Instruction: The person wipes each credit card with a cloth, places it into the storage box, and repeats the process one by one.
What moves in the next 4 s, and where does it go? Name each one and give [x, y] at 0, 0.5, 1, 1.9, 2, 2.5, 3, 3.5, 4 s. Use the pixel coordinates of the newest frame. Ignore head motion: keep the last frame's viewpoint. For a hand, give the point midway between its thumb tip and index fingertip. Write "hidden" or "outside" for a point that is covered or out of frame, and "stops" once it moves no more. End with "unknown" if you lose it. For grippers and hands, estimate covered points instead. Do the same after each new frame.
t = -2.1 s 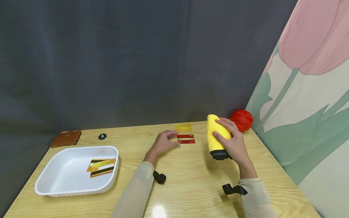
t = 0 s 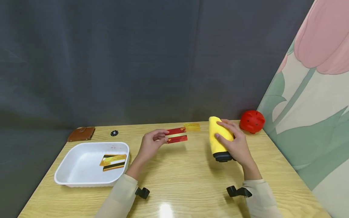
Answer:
rolled yellow cloth: [220, 139] [211, 142] [202, 145] [189, 155] [186, 156] [196, 149] [206, 144] [208, 143] [209, 142]
right hand: [220, 129] [211, 132] [202, 136] [186, 146] [184, 147] [195, 140] [205, 134] [207, 133] [208, 133]

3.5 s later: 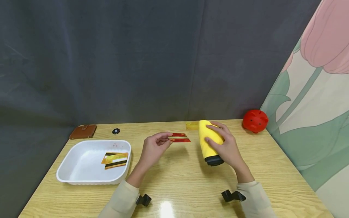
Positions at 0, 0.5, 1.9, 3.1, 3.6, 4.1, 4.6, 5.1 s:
rolled yellow cloth: [210, 142] [212, 142] [204, 146] [195, 150] [208, 145] [210, 143] stops
red credit card: [179, 137] [177, 140] [178, 137] [181, 141] [183, 138] [169, 128] [140, 128] [109, 141]
left hand: [176, 138] [173, 138] [175, 136] [183, 140] [180, 138] [164, 128] [135, 127] [103, 139]
right hand: [210, 133] [211, 132] [204, 136] [194, 140] [207, 135] [210, 133] stops

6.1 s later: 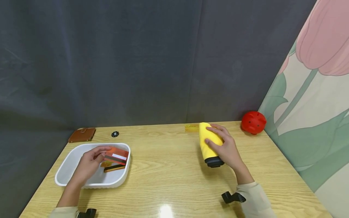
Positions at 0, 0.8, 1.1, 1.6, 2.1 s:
rolled yellow cloth: [210, 145] [210, 145] [210, 145] [215, 143] [221, 141]
red credit card: [116, 156] [117, 159] [117, 159] [115, 165] [115, 165]
left hand: [111, 150] [113, 153] [112, 154] [111, 153] [156, 138]
right hand: [210, 134] [209, 135] [209, 134] [214, 133] [221, 130]

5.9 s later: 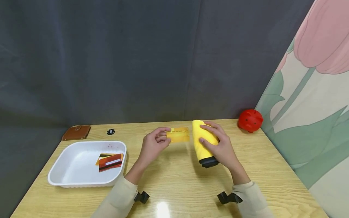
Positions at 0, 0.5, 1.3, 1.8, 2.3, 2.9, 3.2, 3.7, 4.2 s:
rolled yellow cloth: [204, 144] [194, 149] [198, 148] [209, 143] stops
left hand: [175, 135] [179, 137] [182, 140] [177, 137] [174, 135] [174, 134] [174, 136] [171, 130] [174, 134]
right hand: [204, 133] [192, 140] [196, 139] [208, 133] stops

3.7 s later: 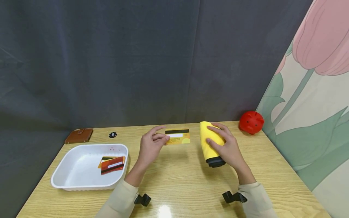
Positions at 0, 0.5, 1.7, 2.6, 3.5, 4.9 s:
rolled yellow cloth: [212, 144] [211, 144] [192, 155] [200, 151] [216, 142] [218, 142]
yellow credit card: [178, 137] [178, 136] [176, 140] [183, 141] [144, 135] [115, 157]
left hand: [172, 132] [175, 136] [182, 140] [185, 141] [139, 134] [112, 152]
right hand: [211, 134] [211, 133] [190, 146] [198, 140] [216, 132] [217, 132]

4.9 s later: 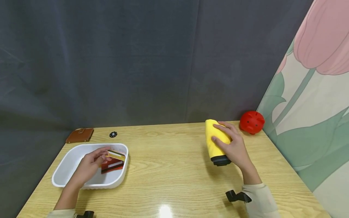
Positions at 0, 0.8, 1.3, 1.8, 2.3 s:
yellow credit card: [115, 156] [114, 156] [113, 156] [114, 158] [111, 169]

